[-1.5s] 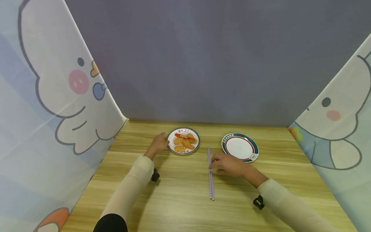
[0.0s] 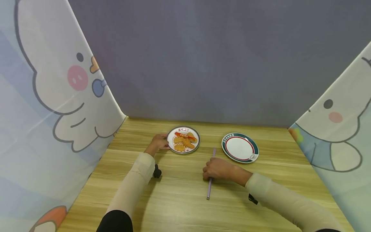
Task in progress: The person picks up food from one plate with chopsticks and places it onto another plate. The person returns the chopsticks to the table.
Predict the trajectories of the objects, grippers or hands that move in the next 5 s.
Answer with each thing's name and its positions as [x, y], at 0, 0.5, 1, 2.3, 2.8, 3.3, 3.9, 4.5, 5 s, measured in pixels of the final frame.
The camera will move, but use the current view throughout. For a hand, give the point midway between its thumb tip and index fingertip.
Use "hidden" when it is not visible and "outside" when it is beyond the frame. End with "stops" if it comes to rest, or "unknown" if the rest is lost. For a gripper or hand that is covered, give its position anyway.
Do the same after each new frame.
purple chopsticks: [212, 173] [212, 162] [213, 153] [215, 154] [218, 136] [211, 130] [204, 132] stops
right hand: [210, 182] [210, 163] [211, 154] [213, 157] [210, 134] [209, 125] [203, 126] stops

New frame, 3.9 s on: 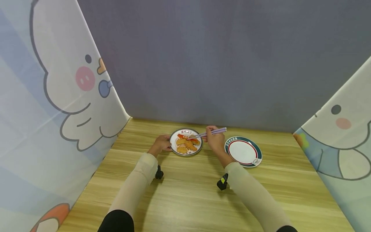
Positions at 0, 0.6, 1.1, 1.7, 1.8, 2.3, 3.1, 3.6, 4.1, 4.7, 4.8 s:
purple chopsticks: [207, 134] [206, 135] [209, 135] [215, 134] [217, 134] [225, 136] [243, 139] [258, 144] [273, 151] [277, 156] [277, 156]
red crab leg: [186, 138] [186, 138] [187, 137] [190, 134] [191, 134] [198, 134] [215, 134] [227, 137] [240, 141] [245, 147] [245, 148]
right hand: [206, 129] [207, 130] [209, 129] [216, 129] [218, 129] [228, 131] [249, 135] [264, 139] [279, 146] [283, 151] [284, 152]

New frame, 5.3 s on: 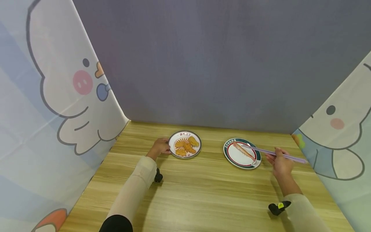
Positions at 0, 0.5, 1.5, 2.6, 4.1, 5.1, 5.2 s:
purple chopsticks: [273, 153] [264, 148] [239, 145] [217, 147] [213, 149] [219, 147] [220, 147]
right hand: [281, 149] [269, 143] [242, 140] [219, 141] [215, 143] [224, 141] [225, 141]

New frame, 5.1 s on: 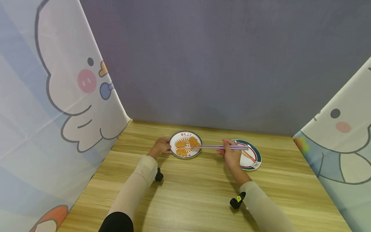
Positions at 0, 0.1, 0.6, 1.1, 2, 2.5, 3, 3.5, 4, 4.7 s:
purple chopsticks: [219, 148] [221, 148] [230, 147] [241, 149] [257, 153] [264, 157] [264, 158] [267, 158] [260, 152] [236, 146]
fried chicken piece: [193, 142] [194, 142] [203, 142] [212, 141] [227, 143] [232, 146] [233, 147] stops
right hand: [225, 142] [226, 142] [235, 142] [246, 144] [263, 148] [269, 151] [269, 152] [272, 151] [265, 144] [239, 140]

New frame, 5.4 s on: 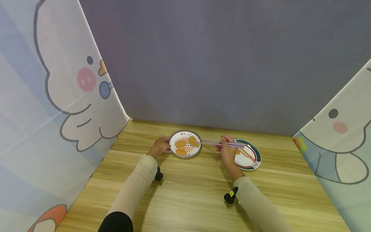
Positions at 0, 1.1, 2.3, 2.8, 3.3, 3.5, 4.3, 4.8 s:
purple chopsticks: [220, 143] [214, 144] [213, 143] [214, 143] [218, 142] [221, 143] [234, 145] [244, 148]
fried chicken wing: [194, 142] [194, 142] [192, 142] [192, 141] [195, 140] [196, 140] [205, 141] [213, 142]
right hand: [223, 138] [217, 138] [215, 137] [218, 137] [223, 137] [225, 137] [238, 139] [249, 142]

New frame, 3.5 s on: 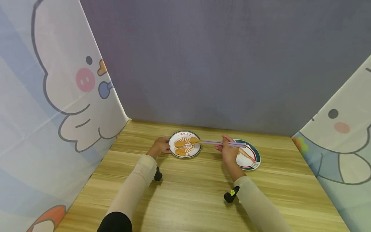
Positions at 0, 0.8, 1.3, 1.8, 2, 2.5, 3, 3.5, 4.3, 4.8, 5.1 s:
purple chopsticks: [220, 143] [233, 145] [243, 148] [254, 153] [257, 155] [266, 161] [267, 161] [269, 161] [257, 155] [245, 153] [236, 151]
fried chicken wing: [195, 140] [205, 141] [213, 142] [222, 147] [225, 149] [233, 153] [234, 155] stops
right hand: [224, 137] [238, 139] [249, 142] [258, 147] [262, 149] [271, 154] [271, 155] [273, 155] [262, 149] [249, 146] [240, 146]

